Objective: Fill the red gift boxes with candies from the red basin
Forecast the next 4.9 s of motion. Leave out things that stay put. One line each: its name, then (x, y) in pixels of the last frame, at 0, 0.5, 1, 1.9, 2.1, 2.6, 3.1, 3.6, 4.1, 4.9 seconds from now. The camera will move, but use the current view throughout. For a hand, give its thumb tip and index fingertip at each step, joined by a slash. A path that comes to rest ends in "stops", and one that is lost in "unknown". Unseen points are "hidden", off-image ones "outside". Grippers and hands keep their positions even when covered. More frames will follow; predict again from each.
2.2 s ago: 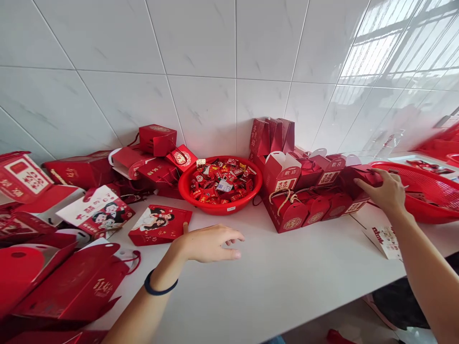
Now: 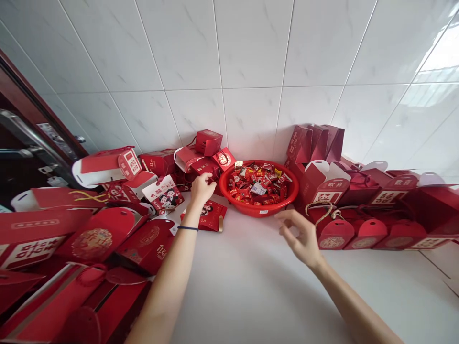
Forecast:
small red gift box with cord handles: (205, 167) (204, 170) (214, 194) (259, 249) (257, 249) (257, 250) (255, 241) (254, 243) (254, 238) (257, 236)
left hand: (212, 182)/(213, 176) (209, 179)/(202, 169) (200, 174)/(206, 169) (256, 220)/(265, 221) (263, 216)/(253, 224) (255, 237)/(248, 235) (255, 225)/(244, 228) (232, 249)/(237, 230) (234, 234)/(236, 222) (240, 201)/(238, 202)
right hand: (280, 221)/(276, 220) (272, 231)/(267, 234) (271, 227)/(268, 225) (273, 232)/(269, 228) (274, 238)/(264, 246) (271, 250)/(268, 261) (269, 238)/(263, 216) (266, 248)/(267, 225) (269, 238)/(270, 221) (269, 191)/(271, 190)

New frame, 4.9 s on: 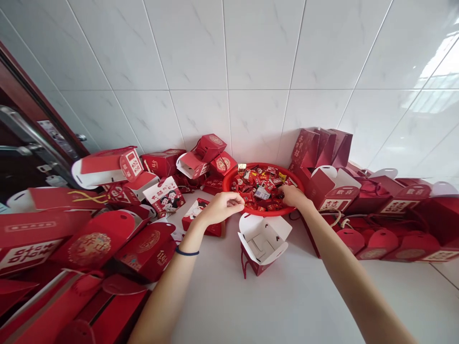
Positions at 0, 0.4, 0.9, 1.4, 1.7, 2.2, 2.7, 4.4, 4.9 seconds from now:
handful of red wrapped candies: hidden (273, 186) (278, 178) (295, 179) (296, 180) (295, 180) (290, 183) (287, 181) (288, 180)
left hand: (245, 207)/(243, 208) (268, 194)/(266, 190) (258, 178)/(259, 183) (273, 195)/(279, 193) (260, 198)/(267, 200) (264, 192)/(261, 184) (271, 179)/(263, 183) (259, 195)/(263, 192) (258, 192)/(261, 189)
right hand: (274, 196)/(276, 195) (267, 182)/(269, 187) (276, 177)/(277, 180) (292, 175)/(297, 176) (293, 175)/(297, 175) (292, 176)/(294, 175) (290, 174)/(289, 174) stops

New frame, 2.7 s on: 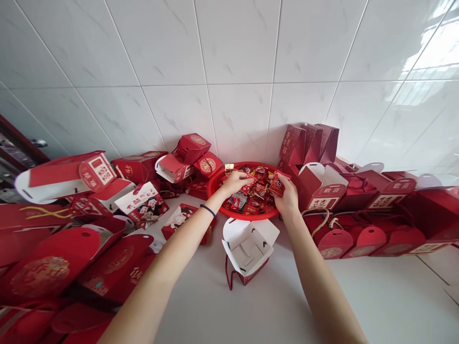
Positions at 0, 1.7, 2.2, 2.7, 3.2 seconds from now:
left hand: (257, 179)/(250, 184) (247, 197)/(251, 193) (246, 194)/(249, 191) (242, 184)/(245, 180) (245, 190)/(252, 186)

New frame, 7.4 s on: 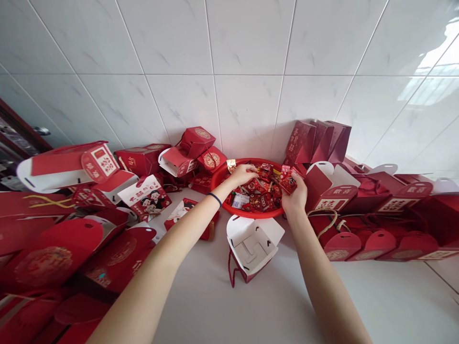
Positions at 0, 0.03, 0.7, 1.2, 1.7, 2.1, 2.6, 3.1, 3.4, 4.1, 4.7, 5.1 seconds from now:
handful of red wrapped candies: (288, 180) (288, 180) (291, 179) (286, 180) (285, 182) (278, 187) (277, 200) (289, 189) (293, 188) (274, 197) (287, 195) (270, 195)
left hand: (259, 177)/(261, 175) (260, 176)/(262, 174) (269, 201)/(280, 200) (263, 183)/(253, 186) (252, 185)/(247, 188) (256, 190)/(254, 188) (261, 208)/(267, 208) (255, 220)/(268, 219) (252, 236)/(274, 230) (259, 199)/(257, 201) (255, 216)/(260, 215) (266, 208)/(268, 214)
right hand: (291, 174)/(293, 173) (292, 174)/(294, 173) (297, 175)/(299, 176) (289, 173)/(290, 173) (284, 172)/(286, 172) (268, 183)/(268, 182) (266, 198)/(270, 200) (280, 182)/(277, 183) (283, 179)/(282, 180) (269, 185)/(269, 190) (285, 178)/(276, 180) (271, 183)/(270, 185)

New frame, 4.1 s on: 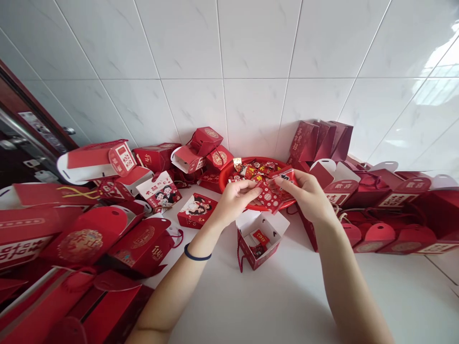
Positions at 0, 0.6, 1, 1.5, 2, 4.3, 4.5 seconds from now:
small red gift box with cord handles: (260, 240) (260, 240) (260, 240) (260, 240) (260, 240) (267, 250) (271, 249)
handful of red wrapped candies: (280, 187) (292, 185) (276, 185) (272, 190) (270, 195) (271, 255) (271, 255)
left hand: (266, 190)/(264, 192) (262, 205)/(267, 206) (273, 196)/(274, 203) (272, 193)/(265, 203) (268, 189)/(271, 194) (246, 253)/(251, 238) (252, 248)/(258, 232)
right hand: (275, 176)/(275, 182) (289, 170)/(281, 173) (278, 174)/(276, 176) (275, 185)/(278, 183) (274, 183)/(278, 187) (290, 249)/(287, 250) (290, 237)/(292, 225)

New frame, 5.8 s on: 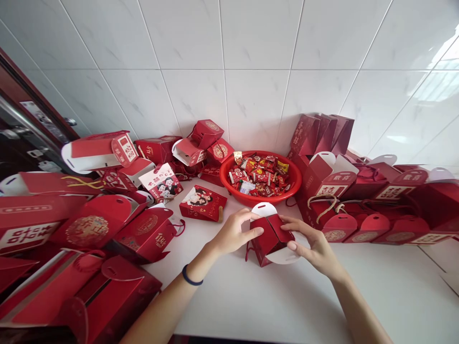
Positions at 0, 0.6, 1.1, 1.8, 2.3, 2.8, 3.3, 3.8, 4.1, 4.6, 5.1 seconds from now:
small red gift box with cord handles: (271, 237) (270, 235) (271, 236) (270, 236) (269, 239) (267, 236) (269, 238) (267, 237) (267, 239) (277, 241) (285, 232)
left hand: (264, 229)/(263, 220) (260, 227)/(254, 197) (260, 225)/(259, 202) (261, 225)/(261, 206) (263, 225)/(267, 225) (261, 228)/(264, 218) (262, 225)/(264, 214) (246, 202)/(250, 197) (266, 206)/(268, 197) (301, 215)/(305, 199) (283, 230)/(279, 212)
right hand: (286, 241)/(281, 229) (283, 237)/(275, 227) (285, 236)/(277, 225) (289, 252)/(278, 227) (280, 229)/(280, 219) (284, 218)/(283, 231) (280, 219)/(278, 215) (269, 220)/(268, 225) (278, 206)/(284, 219) (275, 212)/(291, 222) (280, 204)/(286, 213)

